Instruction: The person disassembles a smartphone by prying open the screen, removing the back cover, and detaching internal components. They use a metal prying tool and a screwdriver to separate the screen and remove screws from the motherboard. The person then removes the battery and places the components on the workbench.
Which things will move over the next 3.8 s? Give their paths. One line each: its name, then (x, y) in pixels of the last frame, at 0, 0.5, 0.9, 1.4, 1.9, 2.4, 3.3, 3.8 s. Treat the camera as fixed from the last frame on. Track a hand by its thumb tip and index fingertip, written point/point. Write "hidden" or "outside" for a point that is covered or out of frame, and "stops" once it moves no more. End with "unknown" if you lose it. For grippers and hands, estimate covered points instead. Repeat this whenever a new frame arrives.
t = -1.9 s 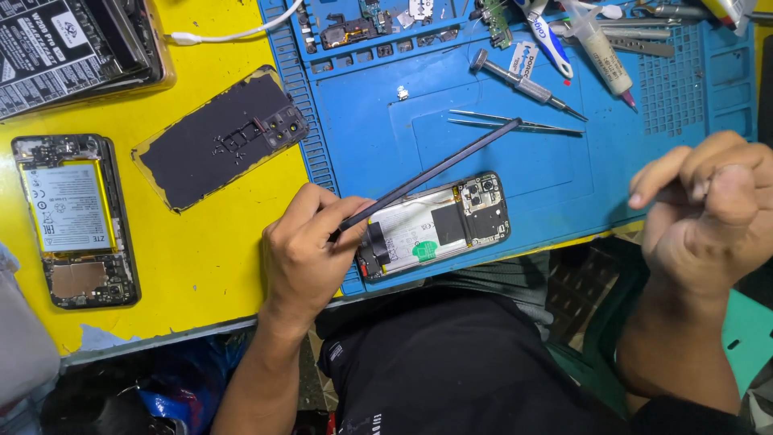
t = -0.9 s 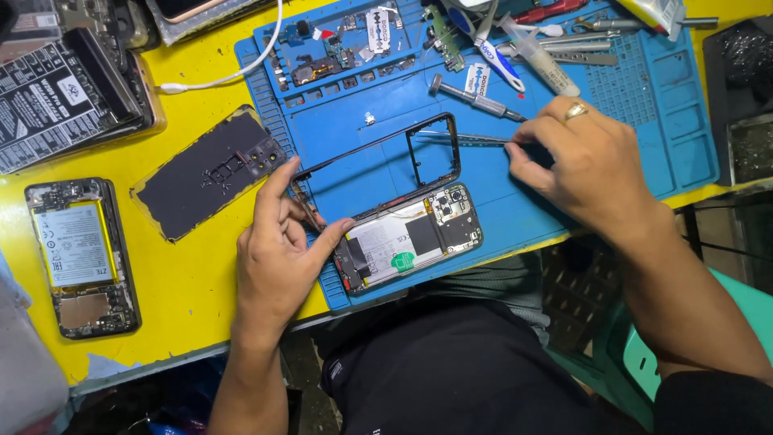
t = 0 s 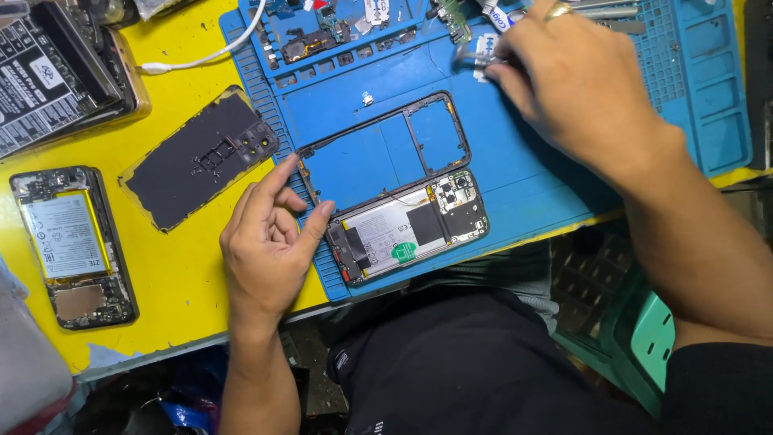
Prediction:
silver precision screwdriver: (489, 59) (538, 178) (524, 174) (469, 188) (501, 172) (493, 188) (485, 198) (503, 178)
left hand: (326, 205)/(291, 160) (330, 205)/(308, 170) (329, 205)/(307, 170) (328, 202)/(308, 171) (331, 158)/(315, 117) (379, 261)/(354, 236) (309, 236)/(307, 222) (330, 325)/(329, 313)
right hand: (496, 70)/(511, 53) (511, 195)/(574, 139) (503, 191)/(547, 135) (479, 226)/(483, 192) (525, 179)/(513, 125) (504, 236)/(510, 183) (483, 216)/(495, 206) (503, 194)/(514, 132)

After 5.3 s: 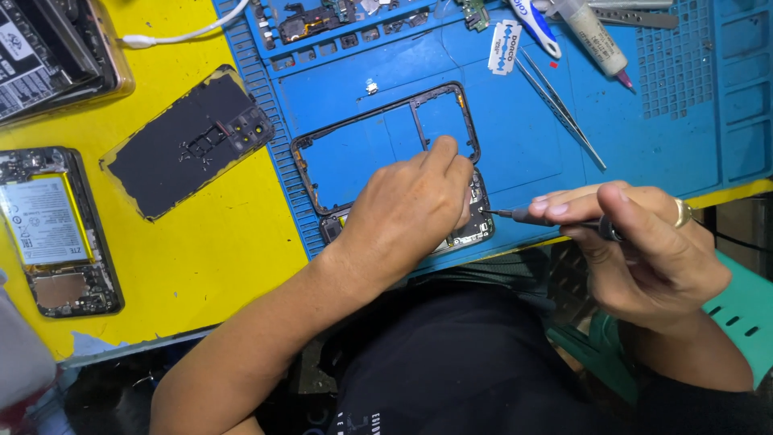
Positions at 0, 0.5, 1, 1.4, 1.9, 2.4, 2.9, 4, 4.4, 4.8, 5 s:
silver precision screwdriver: (550, 219) (556, 214) (562, 211) (561, 211) (558, 210) (525, 221) (527, 215) (543, 225) (597, 177) hidden hidden
metal tweezers: (562, 109) (562, 109) (562, 109) (562, 109) (562, 109) (562, 109) (562, 109) (562, 109) (562, 109) (542, 89) (537, 105)
left hand: (452, 182)/(451, 187) (236, 158)/(233, 156) (156, 174)/(156, 184) (166, 170)/(164, 180) (158, 177)/(158, 179) (154, 169)/(166, 159) (341, 163)/(335, 161) (468, 226)/(460, 203) (428, 190)/(411, 184) (169, 164)/(163, 159) (159, 175)/(153, 168)
right hand: (571, 224)/(609, 189) (583, 215)/(629, 179) (589, 214)/(639, 175) (583, 208)/(630, 176) (573, 207)/(579, 204) (530, 255)/(543, 225) (554, 222)/(549, 181) (566, 226)/(597, 192) (576, 193)/(620, 150) (544, 130)/(528, 105) unknown

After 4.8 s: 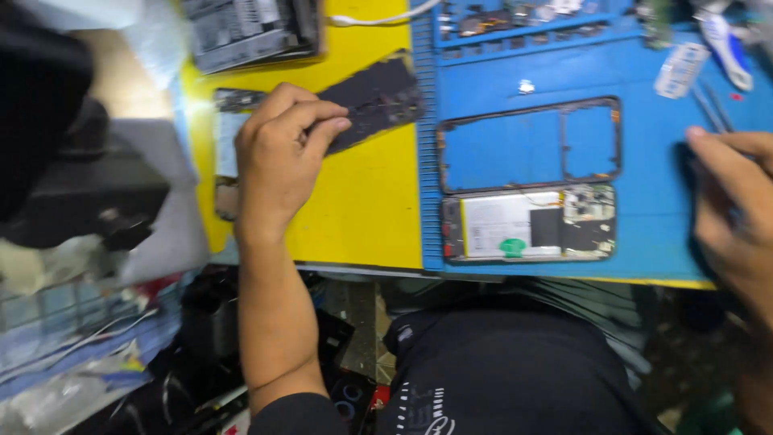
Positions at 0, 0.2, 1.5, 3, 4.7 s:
metal tweezers: (716, 118) (705, 133) (632, 229) hidden hidden
black and silver motherboard cover: (587, 222) (587, 222) (587, 222) (587, 222) (363, 125)
left hand: (346, 117)/(343, 111) (331, 125)/(328, 118) (572, 243)/(569, 222) (565, 245)/(562, 227) (353, 149)/(349, 131)

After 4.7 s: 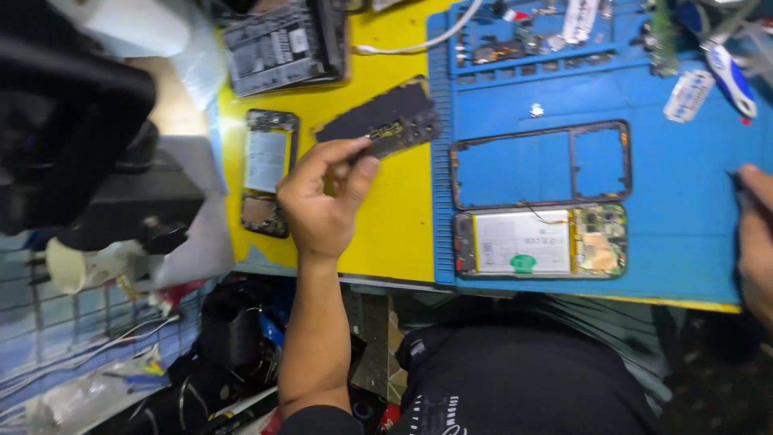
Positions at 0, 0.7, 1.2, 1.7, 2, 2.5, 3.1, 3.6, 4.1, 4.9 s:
black phone midframe rim: (541, 166) (541, 166) (541, 166) (541, 166) (541, 166) (541, 166) (552, 158) (540, 142) (376, 120) (375, 125)
black and silver motherboard cover: (380, 140) (329, 146) (338, 137) stops
silver battery with green pull tab: (522, 242) (522, 242) (522, 242) (522, 242) (522, 242) (522, 242) (522, 242) (522, 242) (522, 242) (546, 246)
left hand: (371, 162)/(367, 146) (302, 125)/(307, 143) (331, 109)/(327, 110) (545, 204)/(550, 215) (549, 214)/(550, 224) (564, 216)/(562, 230) (540, 157)/(524, 160) (497, 103)/(493, 106) (342, 97)/(345, 93) (545, 274)/(538, 223)

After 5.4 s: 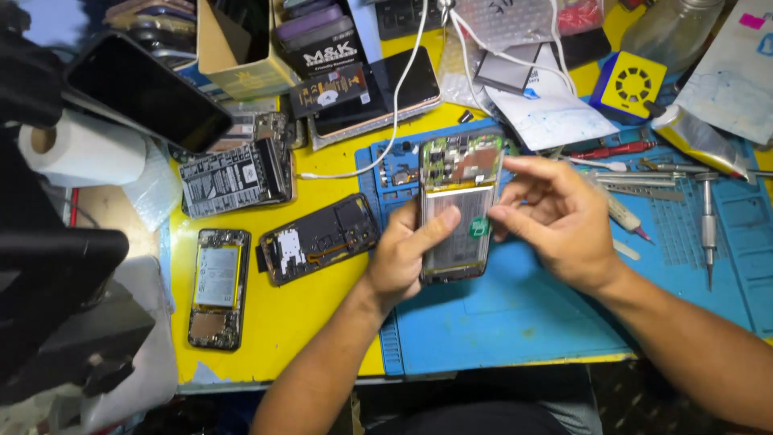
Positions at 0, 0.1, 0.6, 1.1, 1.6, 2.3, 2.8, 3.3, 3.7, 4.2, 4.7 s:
opened smartphone body: (459, 208) (456, 219) (469, 235) (485, 223) (477, 237) (443, 215) (444, 227) (433, 231) (435, 237) (431, 240) (419, 222)
silver battery with green pull tab: (457, 228) (456, 236) (472, 244) (475, 250) (479, 255) (455, 228) (461, 236) (449, 237) (451, 242) (446, 246) (437, 248)
left hand: (455, 218)/(474, 195) (454, 221)/(478, 203) (435, 231)/(488, 219) (475, 266)/(487, 207) (455, 250)/(491, 215) (426, 235)/(458, 187) (464, 249)/(443, 179) (465, 229)/(449, 187) (370, 262)/(455, 188) (370, 265)/(453, 193) (354, 228)/(436, 174)
right hand: (497, 220)/(506, 165) (493, 219)/(498, 176) (495, 216)/(499, 207) (494, 229)/(494, 218) (495, 225)/(503, 224) (468, 244)/(475, 207) (487, 223)/(490, 225) (473, 232)/(476, 222) (478, 228)/(477, 231) (476, 234)/(474, 236) (476, 270)/(481, 254)

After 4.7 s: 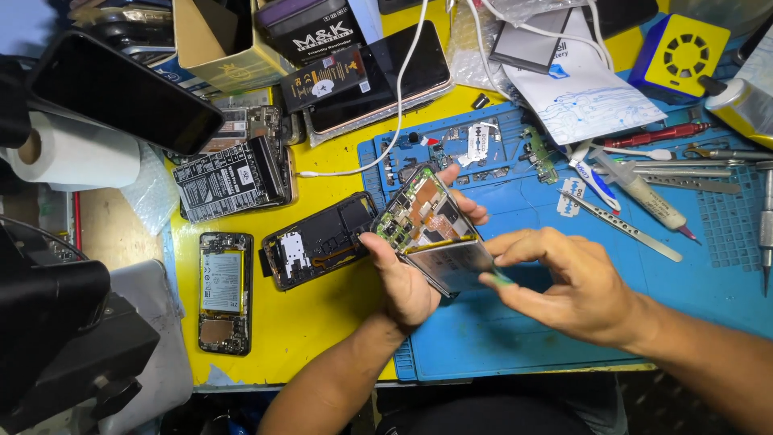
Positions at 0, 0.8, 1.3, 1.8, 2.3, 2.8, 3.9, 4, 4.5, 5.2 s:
opened smartphone body: (431, 230) (307, 228) (327, 244) (326, 244) (326, 244) (326, 244) (348, 230) (369, 210) (467, 268) (473, 277)
silver battery with green pull tab: (452, 265) (529, 194) (499, 247) (494, 266) (491, 261) (574, 220) (571, 228) (572, 249) (567, 321) (567, 331)
black battery activation board with white print: (227, 180) (227, 180) (227, 180) (227, 180) (242, 176) (446, 300) (415, 317) stops
left hand: (359, 241)/(449, 172) (285, 200)/(298, 179) (355, 235)/(345, 188) (314, 214)/(297, 172) (265, 213)/(235, 131) (471, 281)/(469, 209) (366, 276)/(323, 183) (398, 270)/(337, 180) (463, 273)/(467, 238) (469, 287)/(473, 251)
right hand: (496, 283)/(503, 266) (592, 157)/(542, 151) (511, 233)/(484, 207) (498, 260)/(468, 227) (499, 247)/(472, 222) (569, 193)/(554, 168) (562, 195)/(545, 180) (539, 209)/(521, 202) (506, 256)/(483, 266) (507, 263)/(492, 276)

